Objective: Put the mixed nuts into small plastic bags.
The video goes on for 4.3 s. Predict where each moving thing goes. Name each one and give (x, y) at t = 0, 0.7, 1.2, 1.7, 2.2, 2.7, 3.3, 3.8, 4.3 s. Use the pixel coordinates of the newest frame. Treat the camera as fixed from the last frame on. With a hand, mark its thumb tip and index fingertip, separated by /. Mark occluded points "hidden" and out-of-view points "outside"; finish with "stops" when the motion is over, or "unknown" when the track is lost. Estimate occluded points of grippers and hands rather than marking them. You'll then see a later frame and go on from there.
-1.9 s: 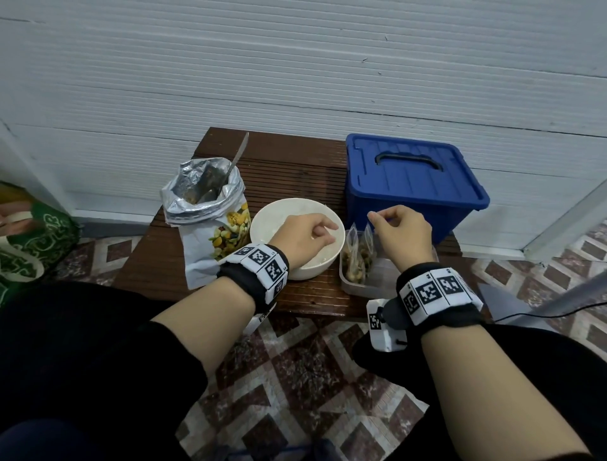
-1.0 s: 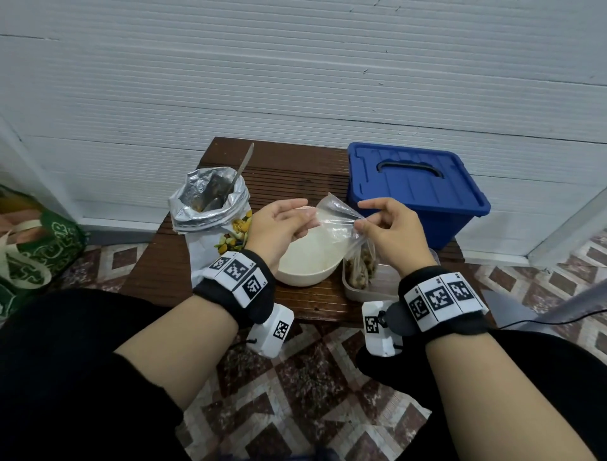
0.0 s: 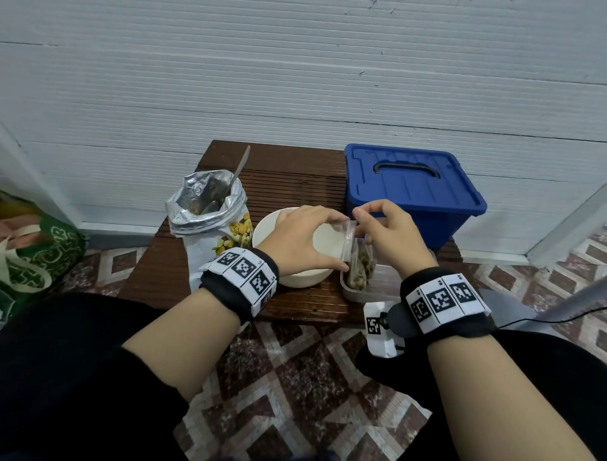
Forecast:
metal spoon: (233, 179) (233, 179) (230, 174) (227, 170) (228, 177) (245, 174) (251, 148) (236, 147) (218, 134)
small clear plastic bag: (340, 240) (328, 220) (230, 173) (174, 173) (181, 178) (155, 163) (176, 180) (191, 176) (189, 171)
left hand: (351, 268)/(348, 220) (342, 234)/(333, 214) (254, 175)/(237, 156) (182, 155)/(180, 164) (191, 163)/(183, 167) (182, 169)/(162, 144) (206, 190)/(189, 172) (216, 188)/(205, 166) (215, 183)/(204, 171)
right hand: (353, 212)/(355, 213) (349, 211)/(344, 218) (275, 161)/(287, 157) (234, 150)/(231, 155) (230, 161)/(231, 172) (264, 146)/(256, 154) (273, 121)/(263, 128) (254, 119)/(243, 129) (235, 103)/(227, 109)

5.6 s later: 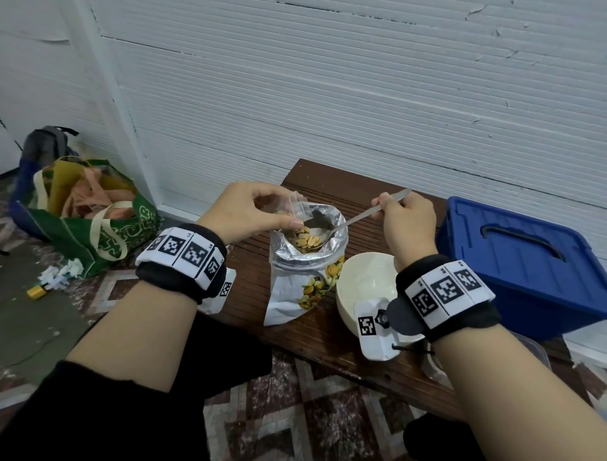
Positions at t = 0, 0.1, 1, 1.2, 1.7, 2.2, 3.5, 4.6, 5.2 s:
metal spoon: (355, 220) (361, 216) (347, 175) (377, 177) (342, 212) (340, 218) (350, 183) (346, 219) hidden
small clear plastic bag: (287, 209) (287, 208) (294, 202) (288, 203) (285, 205) (287, 209) (295, 209) (289, 202) (402, 221)
left hand: (303, 227)/(303, 202) (302, 227)/(301, 201) (318, 221)/(308, 199) (307, 216)/(297, 197) (304, 219)/(298, 200) (308, 225)/(303, 203) (315, 229)/(309, 199) (303, 184)/(299, 180) (410, 211)/(408, 194)
right hand: (387, 194)/(374, 202) (396, 191)/(382, 198) (375, 149)/(364, 153) (414, 149)/(404, 156) (357, 190)/(352, 198) (339, 209)/(336, 222) (382, 149)/(366, 160) (343, 212)/(344, 225) (436, 189)/(419, 218)

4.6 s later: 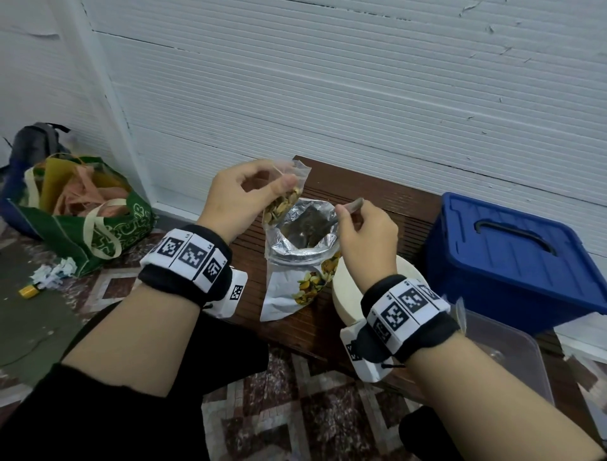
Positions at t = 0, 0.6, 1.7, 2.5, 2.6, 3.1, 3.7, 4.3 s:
metal spoon: (341, 213) hidden (340, 225) stops
small clear plastic bag: (285, 195) (391, 211) (478, 313) (458, 342) (458, 341) (462, 350) (477, 361) (477, 361)
small clear plastic bag: hidden hidden hidden hidden hidden (418, 278) (449, 294) (456, 321)
left hand: (298, 177)/(294, 174) (406, 204)/(403, 187) (473, 341)/(465, 293) (387, 324)/(386, 296) (389, 323)/(385, 305) (412, 277)/(411, 283) (417, 271)/(426, 278) (453, 364)/(471, 298)
right hand: (339, 207)/(340, 220) (431, 182)/(414, 210) (506, 300)/(503, 313) (452, 332)/(462, 357) (452, 328)/(462, 354) (458, 326)/(467, 324) (467, 306)/(467, 304) (454, 314)/(481, 284)

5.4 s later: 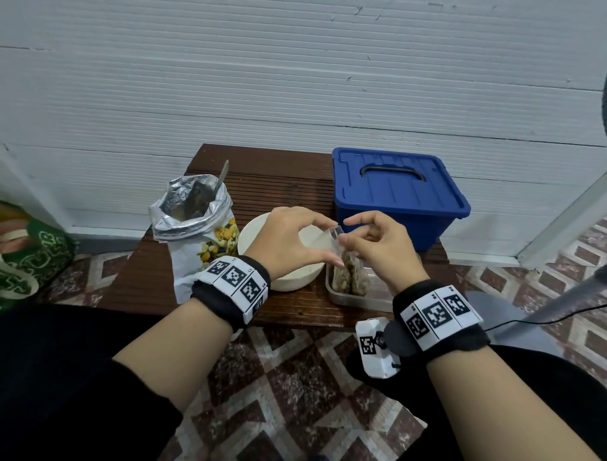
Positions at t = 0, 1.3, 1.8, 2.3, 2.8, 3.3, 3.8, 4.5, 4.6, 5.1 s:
metal spoon: (216, 188) (201, 181) (205, 180) (223, 188) (230, 162) (228, 158) (207, 157) (220, 140) (217, 146) (199, 187)
small clear plastic bag: (329, 243) (168, 176) (170, 187) (162, 186) (146, 186) (159, 188) (172, 187) (150, 179) (146, 182) (158, 184)
left hand: (343, 266)/(338, 232) (183, 189)/(177, 160) (192, 196)/(184, 170) (184, 194)/(172, 162) (173, 198)/(162, 181) (183, 202)/(179, 183) (195, 197)/(187, 185) (171, 182)/(165, 177) (166, 181)/(162, 174) (175, 190)/(172, 182)
right hand: (337, 238)/(344, 225) (206, 158)/(202, 166) (216, 166)/(212, 182) (250, 147)/(236, 162) (262, 119)/(245, 133) (260, 116)/(243, 129) (234, 121)/(217, 133) (259, 97)/(241, 111) (251, 106)/(234, 119) (201, 179)/(201, 189)

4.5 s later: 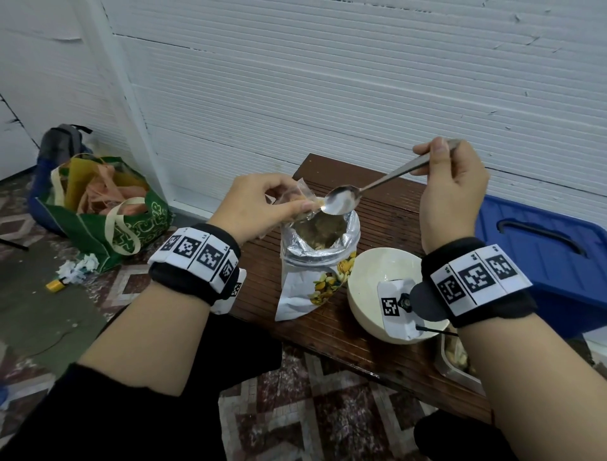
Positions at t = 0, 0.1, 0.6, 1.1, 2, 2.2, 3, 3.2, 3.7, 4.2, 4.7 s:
metal spoon: (385, 179) (379, 185) (336, 217) (353, 222) (371, 180) (358, 178) (348, 212) (340, 219) (352, 219) (366, 213) (387, 184)
small clear plastic bag: (294, 200) (291, 203) (298, 204) (300, 202) (306, 205) (312, 205) (300, 199) (301, 201) (301, 204) (298, 201) (294, 204)
left hand: (314, 208)/(306, 199) (313, 207)/(305, 196) (314, 215)/(309, 204) (315, 214)/(310, 205) (325, 223)/(321, 197) (335, 220)/(329, 196) (317, 207)/(307, 193) (317, 208)/(309, 196) (317, 217)/(311, 201) (315, 210)/(308, 197) (312, 216)/(305, 196)
right hand: (442, 140)/(419, 153) (428, 148)/(408, 160) (341, 209)/(335, 217) (386, 185)/(367, 200) (420, 139)/(394, 151) (401, 133)/(378, 146) (357, 186)/(346, 197) (338, 208)/(333, 221) (365, 193)/(350, 210) (411, 173)/(388, 185) (441, 145)/(416, 156)

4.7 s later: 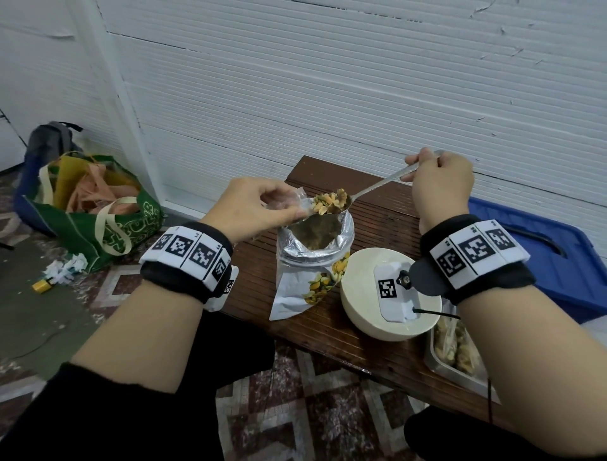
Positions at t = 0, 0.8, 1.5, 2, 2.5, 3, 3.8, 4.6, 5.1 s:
metal spoon: (378, 185) (348, 178) (359, 204) (346, 215) (344, 217) stops
small clear plastic bag: (289, 203) (305, 207) (276, 195) (301, 187) (415, 238) (469, 305) (495, 331) (490, 343) hidden
left hand: (307, 215)/(301, 196) (326, 225)/(321, 195) (294, 194)/(287, 177) (314, 187)/(310, 161) (433, 247)/(431, 211) (465, 330)/(467, 292) (392, 291)/(387, 272) (402, 314)/(396, 309) (421, 253)/(419, 254)
right hand: (430, 149)/(406, 159) (388, 141)/(366, 153) (401, 168)/(381, 179) (358, 191)/(358, 194) (445, 225)/(436, 244) (492, 280)/(481, 304) (516, 319)/(507, 327) (494, 306)/(495, 322) (451, 295)/(448, 292)

